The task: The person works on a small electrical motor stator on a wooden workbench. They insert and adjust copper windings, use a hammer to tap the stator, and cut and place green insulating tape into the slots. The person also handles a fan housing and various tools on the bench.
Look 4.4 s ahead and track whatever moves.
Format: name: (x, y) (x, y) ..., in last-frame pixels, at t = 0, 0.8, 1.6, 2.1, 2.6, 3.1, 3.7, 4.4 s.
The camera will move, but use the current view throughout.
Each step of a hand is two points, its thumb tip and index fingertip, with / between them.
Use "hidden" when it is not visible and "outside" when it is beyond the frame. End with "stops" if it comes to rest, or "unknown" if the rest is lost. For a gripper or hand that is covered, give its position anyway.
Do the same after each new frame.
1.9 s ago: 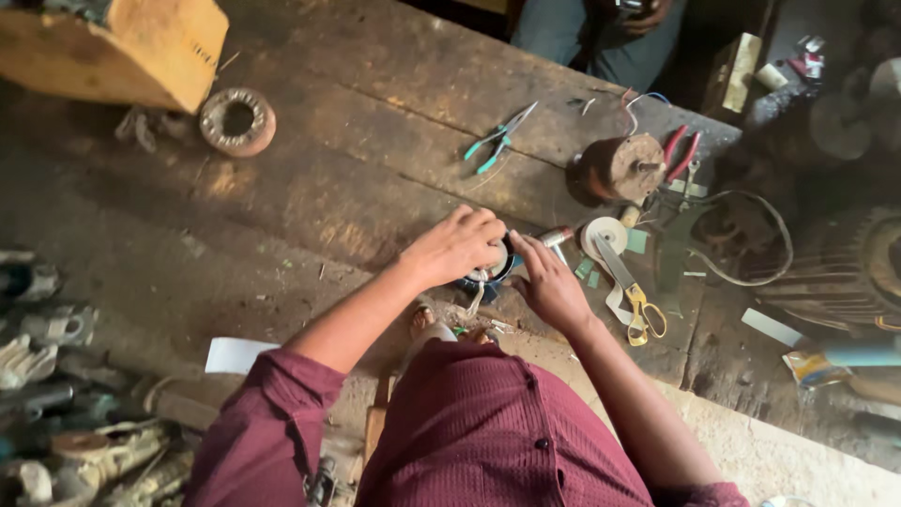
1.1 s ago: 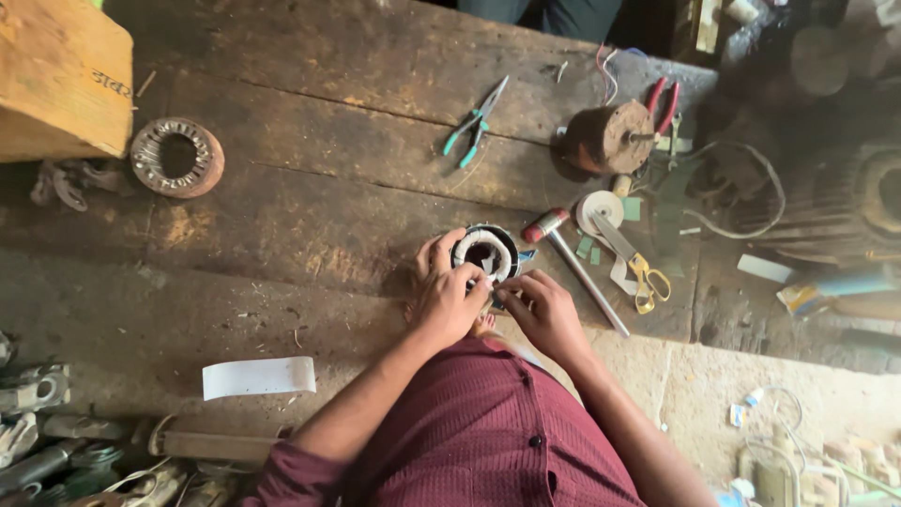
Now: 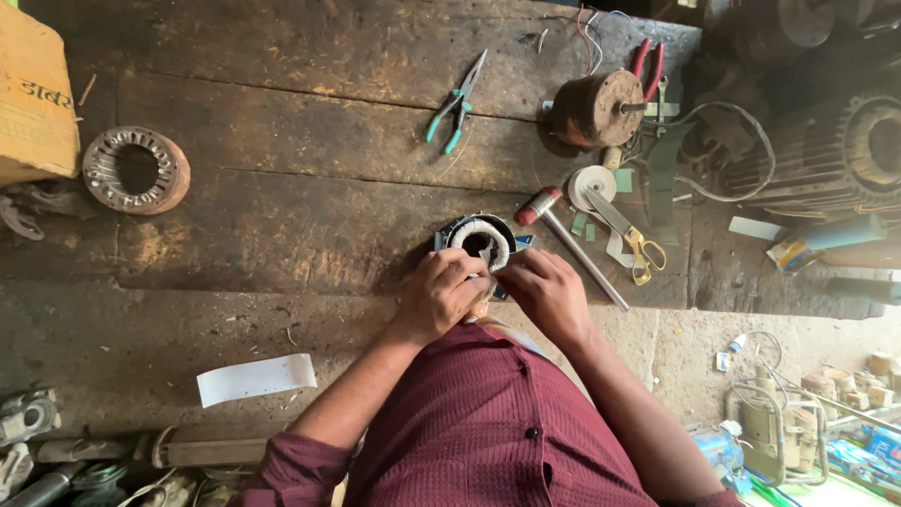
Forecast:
left hand: (484, 290)/(486, 282) (484, 286)/(480, 279) (480, 272)/(486, 260) (477, 256)/(486, 253) (477, 282)/(491, 273) (478, 283)/(496, 271) (502, 276)/(493, 244) (470, 266)/(466, 259)
right hand: (504, 285)/(500, 274) (504, 285)/(501, 272) (505, 272)/(503, 260) (503, 272)/(499, 265) (513, 282)/(506, 273) (486, 254)/(484, 250) (507, 262)/(513, 256) (496, 297)/(496, 282)

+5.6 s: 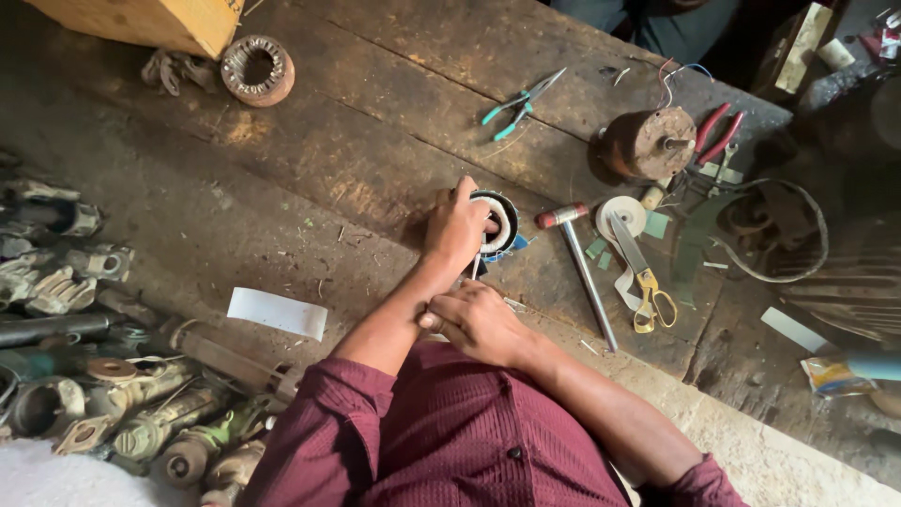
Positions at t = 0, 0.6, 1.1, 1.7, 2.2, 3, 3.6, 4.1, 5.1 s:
long strip of white cotton tape: (476, 268) (480, 301) (474, 286) (484, 243) (483, 234) (519, 282) (530, 250) (474, 259) (481, 249)
left hand: (488, 222)/(479, 219) (477, 283)/(480, 291) (471, 287)/(467, 289) (474, 234)/(469, 231) (476, 235)/(470, 218) (455, 255)/(452, 243) (470, 226)/(452, 238) (467, 254)/(472, 267) (476, 252)/(482, 236)
right hand: (425, 325)/(431, 319) (469, 400)/(473, 385) (479, 293)/(478, 280) (480, 264)/(482, 247) (491, 248)/(473, 235) (511, 259)/(508, 287) (568, 203)/(561, 236) (508, 300)/(495, 283) (490, 258)/(495, 245)

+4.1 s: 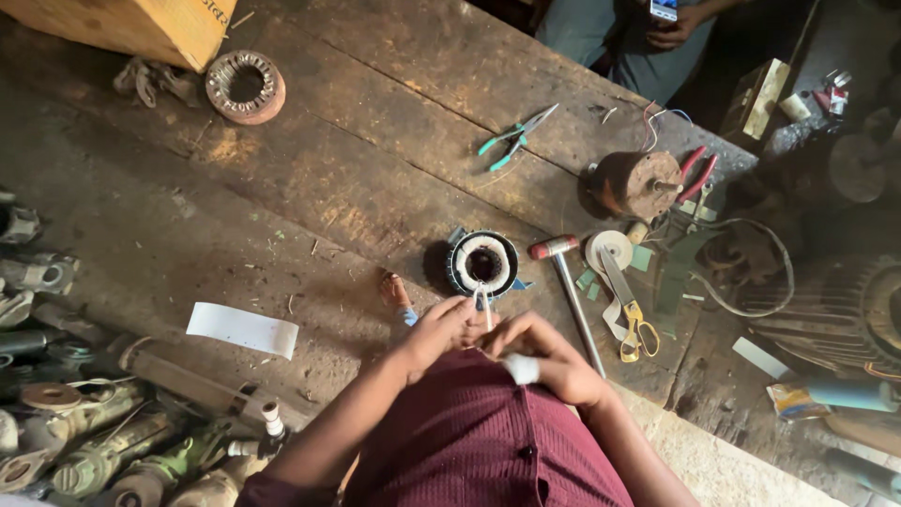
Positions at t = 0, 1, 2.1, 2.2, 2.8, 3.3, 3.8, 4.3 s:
gold-handled scissors: (628, 307) (628, 307) (628, 307) (628, 307) (627, 310) (579, 343) (516, 313) (571, 344)
long strip of white cotton tape: (487, 317) (493, 304) (470, 320) (472, 321) (486, 296) (490, 308) (493, 318) (510, 284)
short piece of white cotton tape: hidden hidden (506, 295) (521, 283) (544, 281) stops
left hand: (478, 309)/(482, 322) (488, 308)/(497, 293) (457, 336)/(453, 332) (464, 336)/(453, 335) (480, 296)/(476, 294) (484, 306)/(481, 304) (490, 324)/(493, 320) (521, 286)/(503, 278)
right hand: (523, 364)/(512, 347) (500, 313)/(505, 299) (519, 274)/(522, 264) (562, 285)/(565, 268) (638, 351)/(644, 346) (574, 392)/(606, 366) (521, 358)/(547, 336) (562, 393)/(597, 378)

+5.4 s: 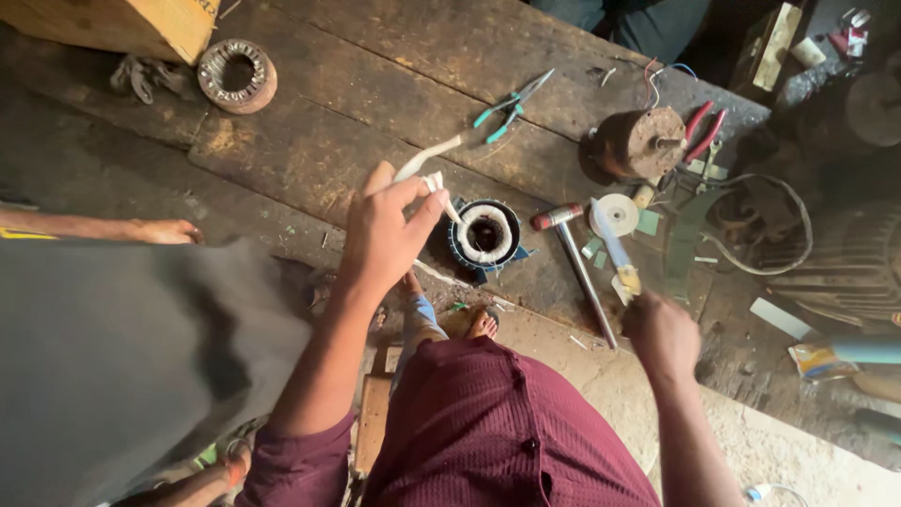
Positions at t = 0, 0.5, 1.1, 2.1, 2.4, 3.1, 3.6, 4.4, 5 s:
long strip of white cotton tape: (427, 156) (554, 281) (835, 355) (723, 252) stops
short piece of white cotton tape: (443, 197) (589, 195) (406, 187) (382, 193) stops
left hand: (446, 193)/(434, 188) (607, 231)/(618, 196) (419, 180)/(412, 179) (451, 190)/(438, 211) (451, 217)/(440, 222) (448, 232)/(445, 210) (459, 225)/(469, 216) (468, 219)/(471, 201) (462, 276)/(458, 249)
right hand: (610, 309)/(635, 313) (556, 394)/(520, 353) (793, 217)/(808, 173) (535, 237)/(510, 270) (518, 266)/(514, 265) (515, 253)/(524, 243) (486, 235)/(480, 218) (489, 230)/(499, 215) (476, 265)/(486, 258)

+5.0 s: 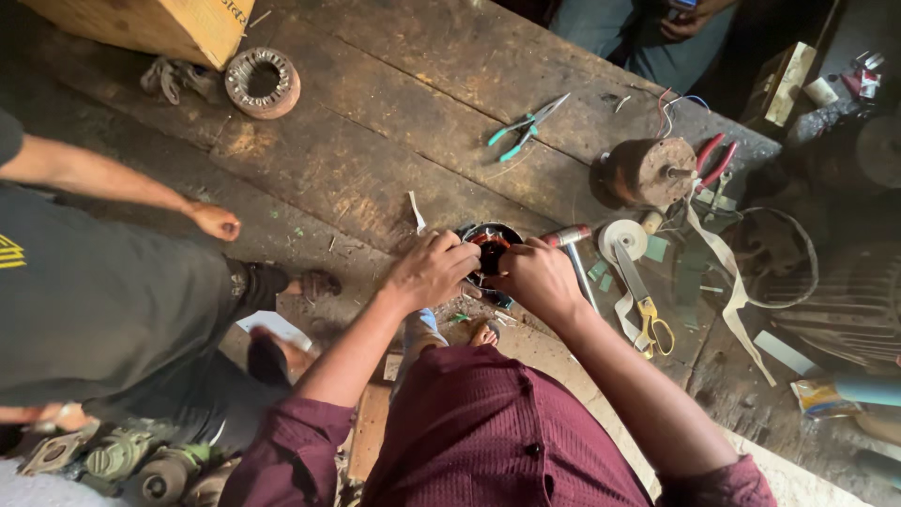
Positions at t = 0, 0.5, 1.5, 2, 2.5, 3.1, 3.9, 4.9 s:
blue motor housing with wound stator: (490, 255) (485, 249) (483, 269) (490, 285) (488, 250) (461, 194) (460, 173) (465, 166)
left hand: (475, 289)/(473, 263) (462, 274)/(475, 261) (475, 291)/(445, 254) (465, 262)/(472, 229) (488, 294)/(483, 261) (462, 264)/(465, 236) (463, 201)/(462, 171) (416, 212)/(419, 186)
right hand: (491, 281)/(502, 275) (491, 280)/(499, 268) (531, 345)/(540, 305) (546, 344)/(548, 324) (558, 302)/(559, 284) (480, 237)/(484, 219) (463, 277)/(478, 227) (475, 223)/(483, 207)

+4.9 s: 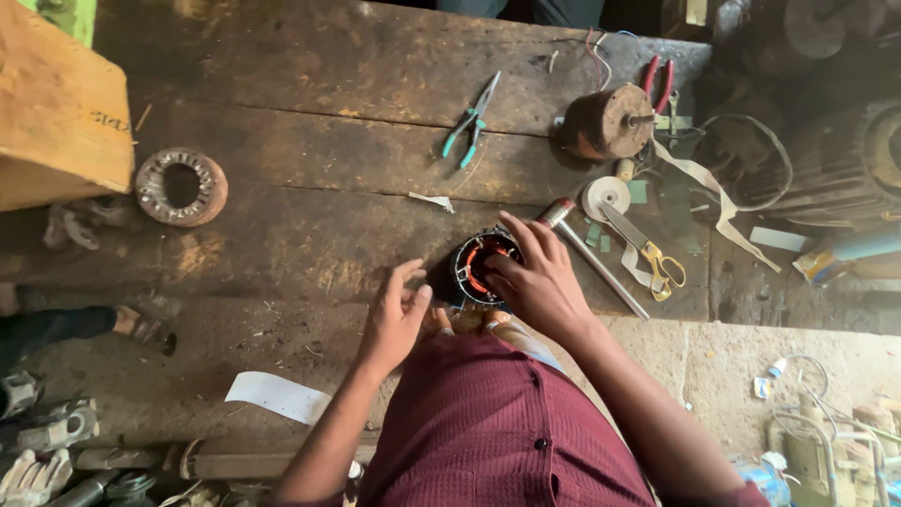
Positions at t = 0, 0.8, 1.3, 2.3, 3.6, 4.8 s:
left hand: (427, 289)/(417, 259) (506, 295)/(500, 257) (522, 283)/(522, 264) (473, 217)/(479, 216) (512, 237)/(523, 237) (499, 208)/(492, 172)
right hand: (493, 282)/(493, 261) (513, 301)/(511, 290) (519, 302)/(512, 291) (564, 318)/(548, 327) (491, 311)/(494, 287) (593, 313)/(596, 268)

